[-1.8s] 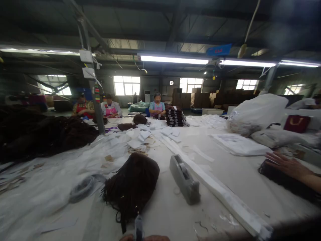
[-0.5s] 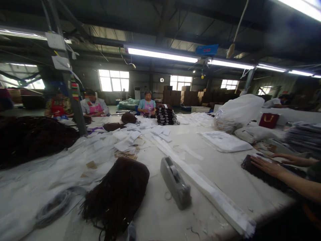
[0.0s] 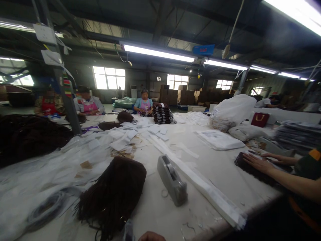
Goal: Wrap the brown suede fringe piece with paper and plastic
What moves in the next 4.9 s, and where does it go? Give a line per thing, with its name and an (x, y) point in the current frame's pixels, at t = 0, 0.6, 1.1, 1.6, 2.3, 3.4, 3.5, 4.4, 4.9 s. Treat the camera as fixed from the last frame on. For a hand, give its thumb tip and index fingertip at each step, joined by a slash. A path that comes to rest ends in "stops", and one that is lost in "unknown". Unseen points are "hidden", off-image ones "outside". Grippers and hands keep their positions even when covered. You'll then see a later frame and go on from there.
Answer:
small wrapped strap coil: (129, 235) outside outside outside outside (122, 239) (122, 240) outside outside

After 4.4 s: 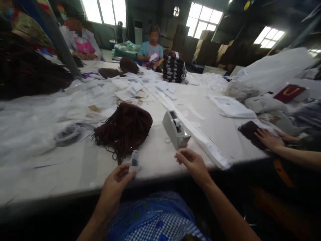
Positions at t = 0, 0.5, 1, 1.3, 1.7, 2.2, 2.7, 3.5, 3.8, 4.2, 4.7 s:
brown suede fringe bag: (125, 128) (125, 128) (125, 128) (125, 128) (125, 128) (125, 128) (125, 128) (125, 128) (125, 128) (125, 128) (130, 138)
small wrapped strap coil: (134, 163) (136, 164) (134, 165) (133, 167) (134, 168) (134, 169) (134, 170) (131, 171) (132, 169) (116, 177) (93, 144)
left hand: (134, 171)/(129, 165) (135, 172)/(132, 167) (134, 173)/(131, 167) (134, 175)/(132, 169) (136, 177)/(134, 169) (138, 176)/(136, 170) (136, 178)/(133, 171) (131, 181)/(128, 173) (130, 180)/(124, 164) (108, 182)/(110, 168) (85, 141)/(94, 135)
right hand: (176, 153)/(175, 155) (142, 171)/(144, 173) (141, 173)/(142, 174) (140, 174)/(141, 170) (138, 174)/(140, 171) (139, 175)/(140, 167) (138, 176)/(140, 169) (134, 178)/(133, 166) (127, 176)/(124, 164) (148, 139)/(146, 135) (143, 143)/(143, 149)

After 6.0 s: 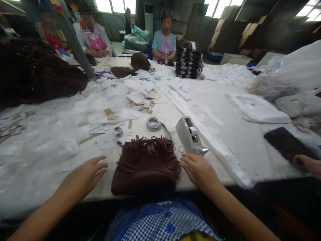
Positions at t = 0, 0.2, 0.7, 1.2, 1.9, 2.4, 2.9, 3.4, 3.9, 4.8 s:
brown suede fringe bag: (147, 167) (148, 168) (147, 161) (152, 166) (150, 161) (149, 161) (152, 160) (152, 162) stops
left hand: (111, 167)/(112, 163) (110, 181)/(111, 168) (134, 168)/(122, 153) (143, 179)/(131, 156) (148, 186)/(164, 178) (156, 183)/(165, 170) (147, 187)/(164, 177) (145, 201)/(153, 191) (130, 176)/(137, 172) (124, 181)/(125, 183)
right hand: (182, 163)/(178, 160) (178, 179)/(177, 166) (168, 171)/(173, 150) (171, 170)/(173, 155) (177, 171)/(176, 157) (180, 166)/(179, 168) (180, 170)/(178, 168) (152, 174)/(147, 160) (149, 176)/(145, 161) (148, 177)/(146, 161)

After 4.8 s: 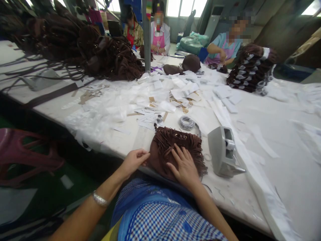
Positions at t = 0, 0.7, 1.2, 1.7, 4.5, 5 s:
brown suede fringe bag: (176, 154) (176, 152) (174, 148) (171, 152) (176, 155) (176, 155)
white wrapping paper piece: hidden hidden hidden hidden (190, 154) (183, 150)
left hand: (151, 154)/(150, 157) (175, 169)/(180, 156) unknown
right hand: (168, 163)/(171, 149) (176, 167)/(176, 152) (199, 164)/(197, 171) (196, 153)/(197, 160) (196, 151)/(196, 153) (189, 149)/(190, 152)

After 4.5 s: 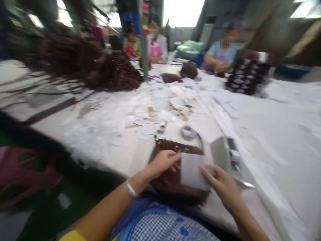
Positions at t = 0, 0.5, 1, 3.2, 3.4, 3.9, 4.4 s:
white wrapping paper piece: (194, 171) (186, 166) (186, 164) (176, 165) (176, 166) (182, 165) (177, 168)
left hand: (184, 156)/(184, 162) (187, 145)/(185, 151) (188, 162)/(184, 169) (179, 162)/(178, 162) (178, 162)/(177, 161) (178, 169)/(184, 162) (180, 164)/(177, 160)
right hand: (200, 167)/(200, 169) (193, 164)/(194, 168) (191, 163)/(187, 164) (183, 164)/(180, 167) (180, 163)/(180, 167) (187, 163)/(181, 168) (186, 165)/(180, 166)

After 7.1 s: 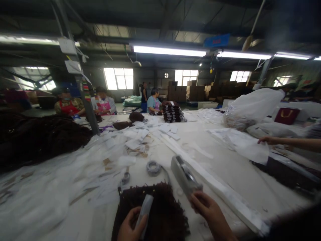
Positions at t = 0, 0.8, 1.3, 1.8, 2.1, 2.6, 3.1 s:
right hand: (190, 194)/(190, 197) (146, 202)/(150, 208) (150, 205)/(152, 201) (151, 202)/(150, 200) (150, 200)/(144, 199) (196, 174)/(196, 177) (201, 182)/(199, 184)

